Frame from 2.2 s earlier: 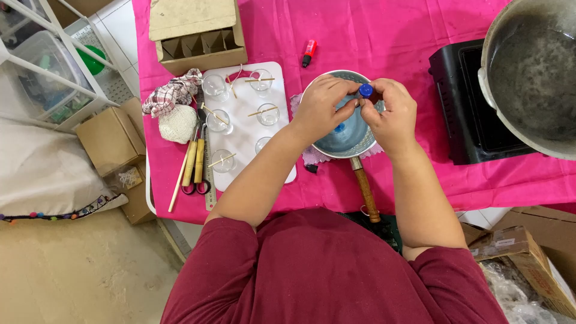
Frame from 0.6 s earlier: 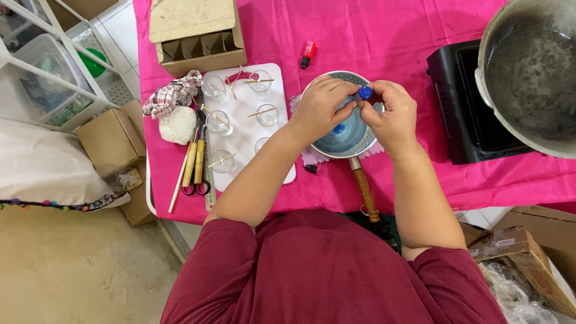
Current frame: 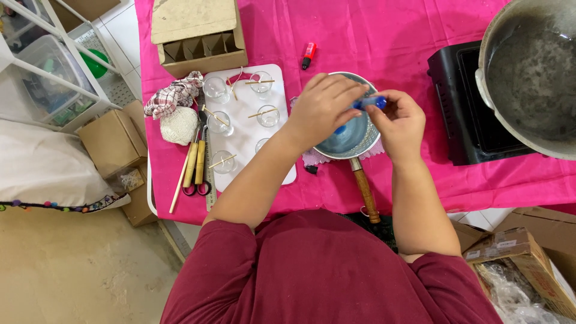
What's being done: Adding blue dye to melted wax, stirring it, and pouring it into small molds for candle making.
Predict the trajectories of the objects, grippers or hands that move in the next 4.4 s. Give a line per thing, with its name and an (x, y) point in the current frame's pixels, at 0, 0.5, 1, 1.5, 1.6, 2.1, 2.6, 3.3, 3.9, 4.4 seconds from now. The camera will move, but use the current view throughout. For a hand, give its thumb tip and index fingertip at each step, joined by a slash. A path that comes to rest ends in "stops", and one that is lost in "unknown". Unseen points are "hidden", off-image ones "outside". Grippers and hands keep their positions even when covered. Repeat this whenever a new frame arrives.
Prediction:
blue dye bottle: (372, 103) (383, 116) (353, 136) (358, 131) (361, 125) (358, 116) (362, 116) (356, 135) (351, 141) (354, 149)
black bottle cap: (311, 169) (311, 169) hidden hidden hidden hidden (319, 174) (334, 133) (336, 135) (345, 145)
left hand: (363, 109)/(365, 89) (341, 126)/(338, 122) (354, 146)/(353, 129) (334, 173)/(333, 158) (329, 194)/(329, 186) (316, 176)/(319, 173) (321, 180)/(325, 168) (339, 139)/(337, 124) (335, 131)/(336, 122) (343, 144)/(351, 136)
right hand: (367, 106)/(377, 95) (388, 125)/(392, 116) (361, 143)/(360, 133) (354, 141)/(360, 121) (358, 134)/(362, 117) (360, 117)/(366, 109) (365, 116)/(370, 111) (349, 143)/(356, 128) (345, 145)/(348, 128) (364, 139)/(353, 152)

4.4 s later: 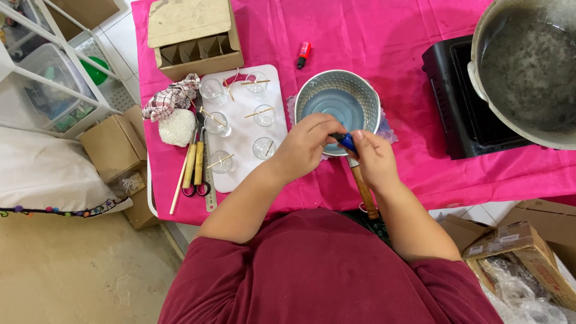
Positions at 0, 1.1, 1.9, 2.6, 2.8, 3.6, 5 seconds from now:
blue dye bottle: (349, 142) (340, 134) (336, 129) (297, 50) (287, 57) stops
black bottle cap: (338, 137) (329, 131) (332, 120) (290, 40) (289, 42) (283, 47) (283, 47)
left hand: (338, 137)/(346, 130) (332, 135)/(334, 122) (331, 122)/(339, 113) (289, 42)/(292, 39) (277, 51)/(283, 41) (229, 75)/(221, 79) (200, 92)/(198, 87)
right hand: (360, 133)/(350, 147) (342, 134)/(338, 128) (329, 111)/(327, 131) (347, 106)/(341, 91) (349, 111)/(345, 98) (280, 94)/(287, 101) (243, 79)/(240, 69)

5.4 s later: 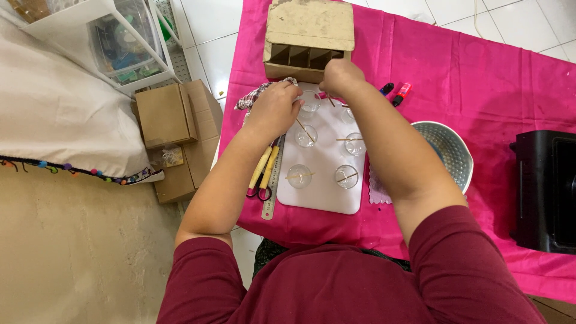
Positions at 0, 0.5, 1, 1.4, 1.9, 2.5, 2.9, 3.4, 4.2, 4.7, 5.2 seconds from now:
short wooden wick stick: (330, 99) (320, 84) (313, 90) (311, 91) (307, 93) (310, 95) (309, 99) (309, 100) (314, 104) stops
left hand: (297, 103)/(298, 96) (330, 102)/(308, 92) (302, 95)/(298, 98) (304, 92)/(302, 92) (304, 93)/(300, 92) (296, 96)/(299, 96) (296, 101)/(299, 101) (295, 102)/(300, 97) (262, 161)/(260, 155) (245, 184)/(254, 174) (247, 193)/(254, 172)
right hand: (325, 87)/(330, 84) (318, 70)/(321, 76) (318, 79)/(318, 78) (314, 91)/(314, 91) (310, 92)/(309, 89) (318, 95)/(316, 92) (319, 98)/(319, 97) (318, 101)/(318, 97) (274, 163)/(277, 165) (255, 184)/(252, 179) (253, 185)/(251, 180)

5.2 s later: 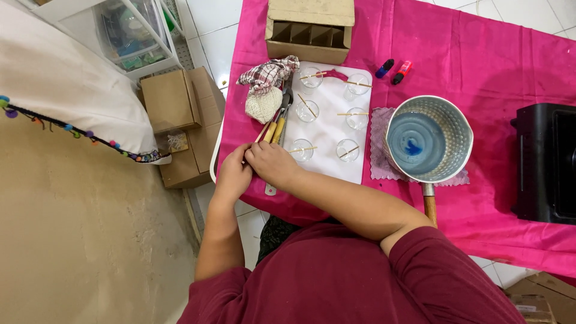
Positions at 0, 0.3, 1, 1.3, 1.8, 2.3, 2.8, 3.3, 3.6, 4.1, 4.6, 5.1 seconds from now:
small spatula with wooden handle: (271, 131) (274, 132) (446, 138) (500, 165) (514, 176) (503, 173) (502, 161) (491, 157) (481, 160) (476, 147) (471, 157) (466, 154)
left hand: (248, 163)/(254, 143) (243, 164)/(250, 142) (365, 190)/(373, 174) (406, 213)/(406, 212) (406, 213)/(408, 212) (371, 205)/(370, 204) (364, 186)/(356, 187) (369, 192)/(356, 183) (364, 195)/(356, 181) (361, 194)/(356, 179) stops
right hand: (253, 158)/(251, 154) (252, 158)/(250, 153) (411, 152)/(418, 158) (499, 170)/(518, 184) (499, 179)/(521, 184) (481, 174)/(498, 172) (473, 167)/(486, 164) (472, 163)/(480, 160) (470, 166)/(476, 162) (461, 162)/(468, 155) (465, 163)/(470, 157) (458, 163)/(462, 157)

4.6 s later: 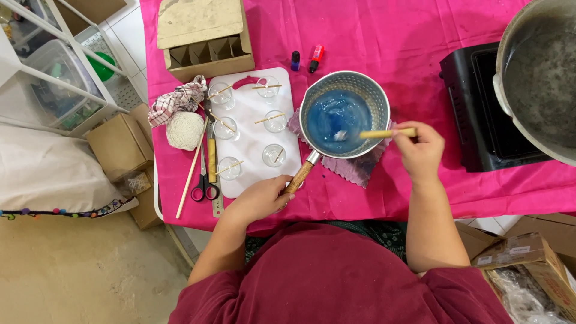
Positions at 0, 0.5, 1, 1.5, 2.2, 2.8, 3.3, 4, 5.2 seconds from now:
metal saucepan with wooden handle: (345, 115) (345, 115) (345, 114) (344, 115) (350, 122) (358, 129) stops
small spatula with wooden handle: (376, 134) (369, 133) (378, 121) (370, 133) (377, 131) (393, 135) (392, 140) (394, 135) (388, 143)
left hand: (292, 196)/(292, 179) (292, 196)/(291, 180) (293, 195)/(291, 178) (291, 195)/(292, 178) (286, 198)/(290, 178) (280, 187)/(284, 171) (284, 190)/(281, 179) (288, 194)/(284, 184) (288, 195)/(283, 184)
right hand: (393, 134)/(395, 128) (386, 137)/(387, 130) (395, 126)/(395, 119) (389, 136)/(390, 128) (392, 137)/(394, 130) (410, 140)/(412, 133) (411, 141)/(412, 134) (401, 146)/(405, 138) (404, 152)/(405, 146)

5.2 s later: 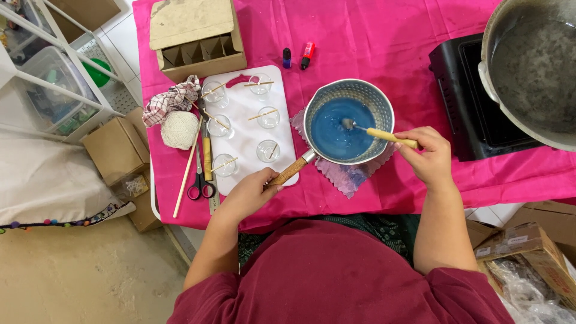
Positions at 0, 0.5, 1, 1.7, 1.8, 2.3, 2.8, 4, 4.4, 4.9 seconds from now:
small spatula with wooden handle: (380, 134) (374, 131) (384, 123) (367, 140) (368, 147) (366, 144) (369, 132) (376, 134) (385, 126) (391, 128)
left hand: (283, 189)/(278, 179) (281, 188)/(278, 178) (279, 187)/(276, 177) (279, 188)/(276, 178) (279, 189)/(277, 178) (280, 189)/(277, 179) (280, 188)/(278, 178) (281, 188)/(278, 177) (284, 191)/(280, 181) (303, 210)/(298, 197)
right hand: (396, 143)/(397, 136) (388, 141)/(390, 132) (393, 134)/(396, 125) (378, 149)/(380, 139) (385, 150)/(385, 142) (380, 152)/(380, 142) (379, 145)/(382, 135) (386, 144)/(388, 134) (394, 137)/(396, 129) (403, 139)/(405, 131)

